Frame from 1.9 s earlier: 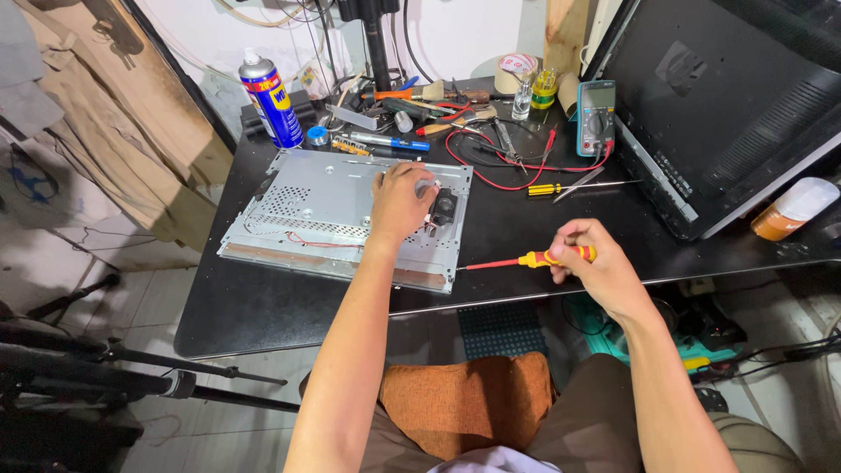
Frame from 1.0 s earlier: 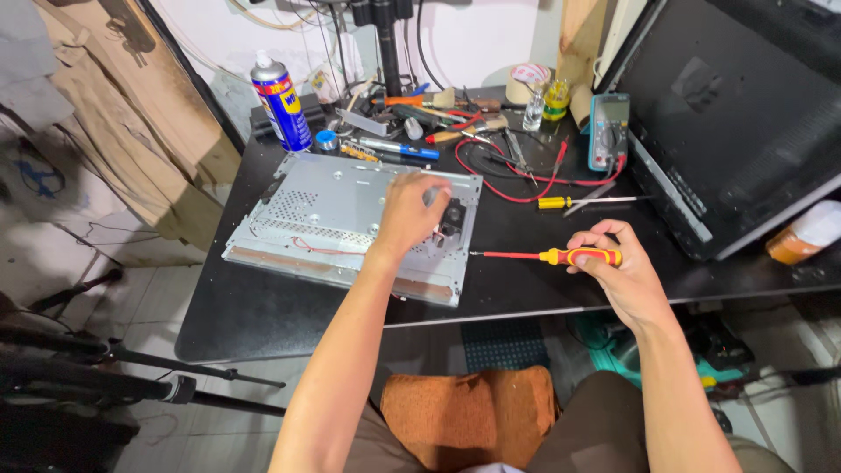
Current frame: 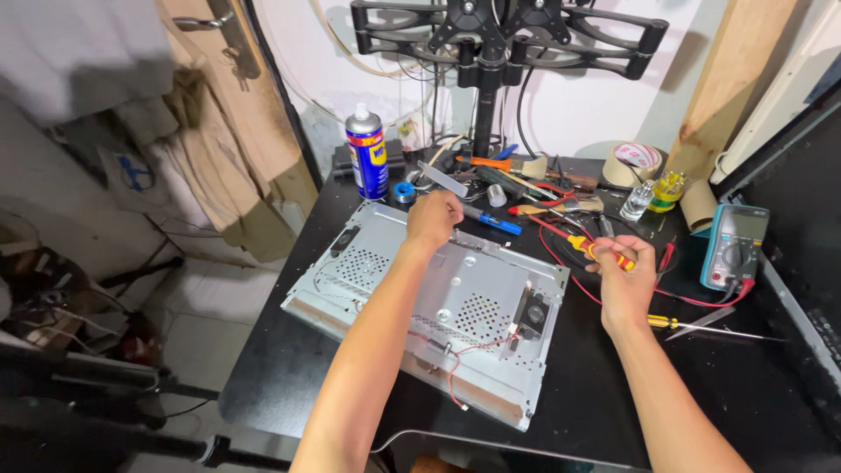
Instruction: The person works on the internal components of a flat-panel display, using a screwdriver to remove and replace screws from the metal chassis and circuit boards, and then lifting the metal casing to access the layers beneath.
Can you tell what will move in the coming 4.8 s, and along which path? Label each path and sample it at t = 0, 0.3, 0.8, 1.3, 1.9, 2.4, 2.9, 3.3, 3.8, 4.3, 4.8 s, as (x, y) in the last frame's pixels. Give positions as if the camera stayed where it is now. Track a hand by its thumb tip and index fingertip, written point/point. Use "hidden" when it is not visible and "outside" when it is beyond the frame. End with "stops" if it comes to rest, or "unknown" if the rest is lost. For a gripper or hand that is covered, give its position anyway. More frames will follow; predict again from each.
red and yellow screwdriver: (586, 247) (581, 247) (575, 248) (571, 250) (571, 250) (569, 251) (572, 254) (570, 244) (564, 256) (583, 241) (443, 235)
flat-panel display with silver metal chassis: (431, 305) (431, 305) (431, 305) (431, 305) (431, 305) (431, 305) (431, 305) (431, 305) (442, 299) (466, 311) (481, 307)
left hand: (461, 216)/(458, 214) (451, 211)/(459, 210) (454, 222)/(448, 216) (480, 230)/(466, 217) (486, 223)/(473, 211) (456, 220)/(464, 212) (468, 216)/(467, 212) (413, 204)/(406, 203) (345, 234)/(329, 245) (345, 260)/(327, 273) (351, 264)/(353, 261)
right hand: (601, 249)/(620, 239) (595, 248)/(617, 240) (588, 247)/(610, 238) (583, 251)/(603, 240) (581, 250)/(602, 241) (580, 252)/(600, 241) (580, 255)/(599, 244) (571, 258)/(589, 249) (573, 257)/(572, 255) (590, 240)/(593, 239) (452, 237)/(469, 223)

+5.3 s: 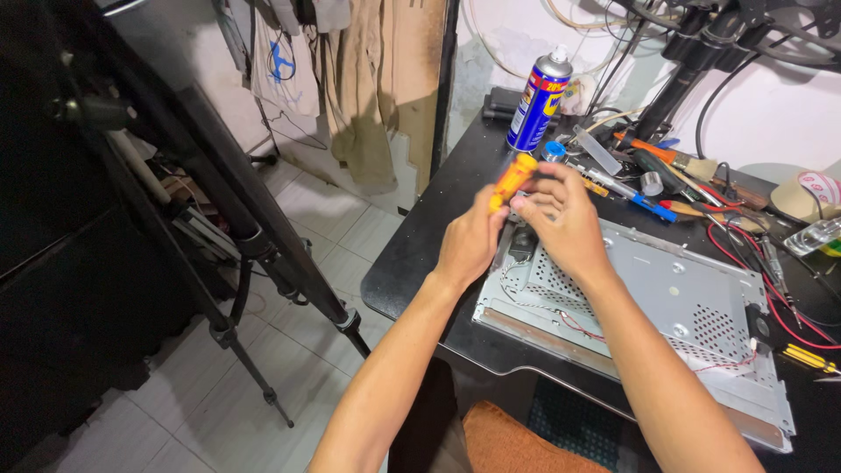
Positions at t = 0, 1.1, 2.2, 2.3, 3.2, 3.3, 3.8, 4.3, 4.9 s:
red and yellow screwdriver: (503, 193) (436, 203) (473, 229) (470, 228) (463, 232) (465, 227) (440, 218) (417, 208) (421, 211)
flat-panel display with silver metal chassis: (631, 302) (631, 302) (616, 318) (613, 314) (606, 299) (610, 296) (632, 300) stops
left hand: (508, 213)/(502, 187) (443, 202)/(400, 177) (486, 215)/(494, 215) (486, 218)/(490, 217) (478, 211)/(482, 222) (469, 205)/(479, 218) (429, 198)/(427, 195) (399, 190)/(384, 184) (397, 187)/(391, 200)
right hand: (519, 201)/(540, 168) (532, 234)/(543, 216) (683, 299)/(742, 300) (678, 294)/(730, 294) (695, 263)/(719, 252) (695, 263)/(719, 248) (561, 236)/(569, 210) (493, 229)/(489, 222) (496, 228)/(490, 226)

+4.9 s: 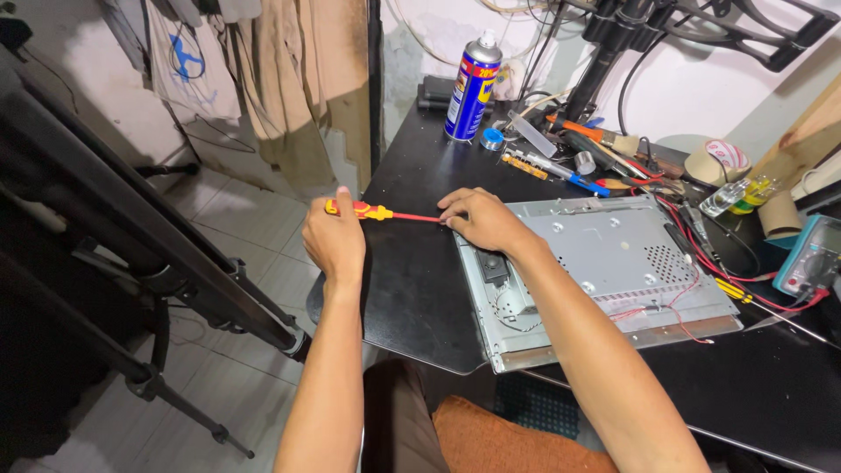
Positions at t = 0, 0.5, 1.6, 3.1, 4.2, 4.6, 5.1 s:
left hand: (342, 189)/(336, 204) (340, 195)/(334, 214) (342, 197)/(338, 218) (337, 194)/(341, 223) (345, 199)/(341, 224) (347, 197)/(341, 215) (345, 201)/(342, 203)
right hand: (450, 222)/(444, 220) (466, 224)/(447, 223) (451, 218)/(447, 221) (443, 220)/(445, 218) (476, 174)/(467, 175) (535, 154)/(530, 158) (532, 161)/(530, 174)

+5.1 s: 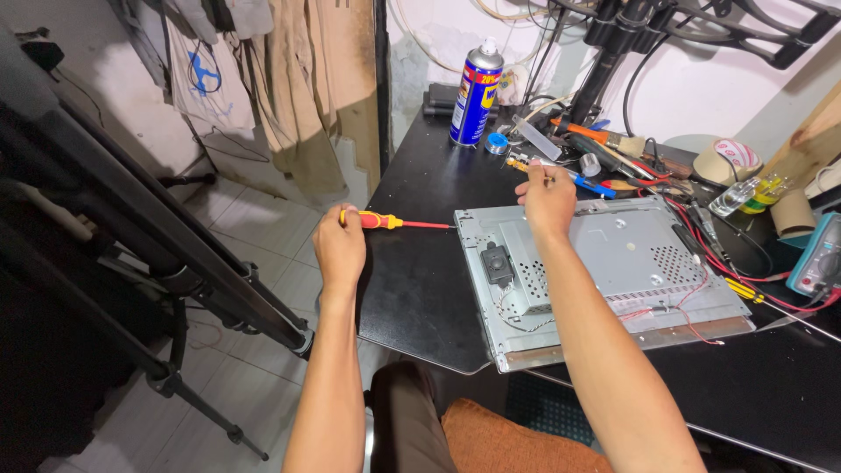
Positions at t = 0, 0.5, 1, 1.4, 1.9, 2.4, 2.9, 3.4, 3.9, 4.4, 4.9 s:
left hand: (352, 203)/(349, 206) (350, 204)/(351, 201) (351, 205)/(352, 209) (353, 203)/(353, 211) (355, 199)/(353, 221) (360, 203)/(360, 204) (372, 201)/(366, 201) (364, 200)/(363, 188) (368, 204)/(364, 186) stops
right hand: (533, 162)/(532, 174) (516, 170)/(525, 169) (504, 182)/(513, 173) stops

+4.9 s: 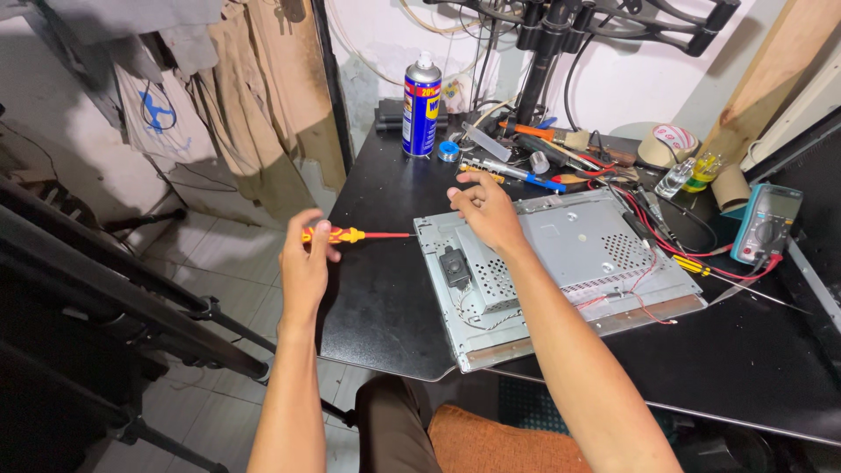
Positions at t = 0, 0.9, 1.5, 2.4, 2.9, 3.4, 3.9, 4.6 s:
right hand: (451, 193)/(461, 179) (447, 198)/(453, 192) stops

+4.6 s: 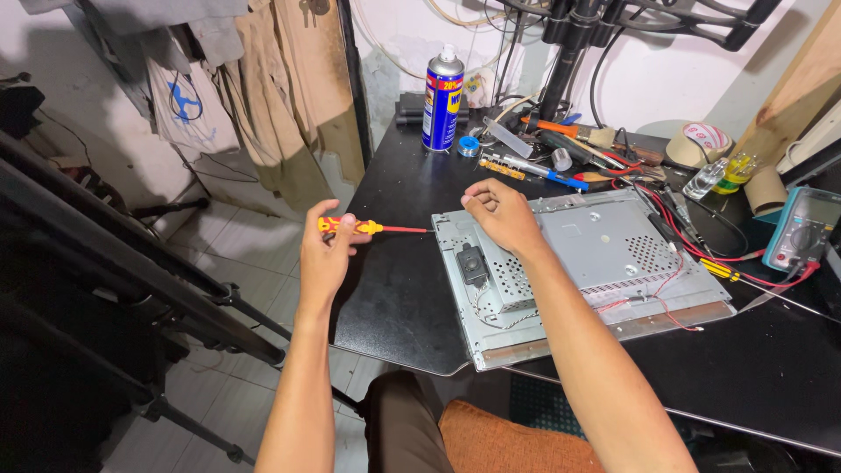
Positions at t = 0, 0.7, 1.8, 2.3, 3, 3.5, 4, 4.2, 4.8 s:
red and yellow screwdriver: (361, 227) (361, 229) (357, 223) (361, 227) (367, 228) (364, 233) (363, 241) (358, 251) (370, 283)
left hand: (349, 220)/(335, 203) (348, 221)/(333, 204) (334, 212)/(336, 214) (339, 215)/(342, 216) (346, 218)/(347, 220) (348, 217)/(348, 221) (343, 219)/(343, 226) (338, 225)/(336, 234) (351, 257)/(347, 265)
right hand: (466, 200)/(470, 195) (466, 200)/(470, 195) (446, 223)/(446, 208) (445, 230)/(444, 220) (544, 189)/(543, 187) (539, 170)/(537, 167) (467, 257)/(472, 223) (465, 254)/(470, 222) (468, 241)/(472, 230)

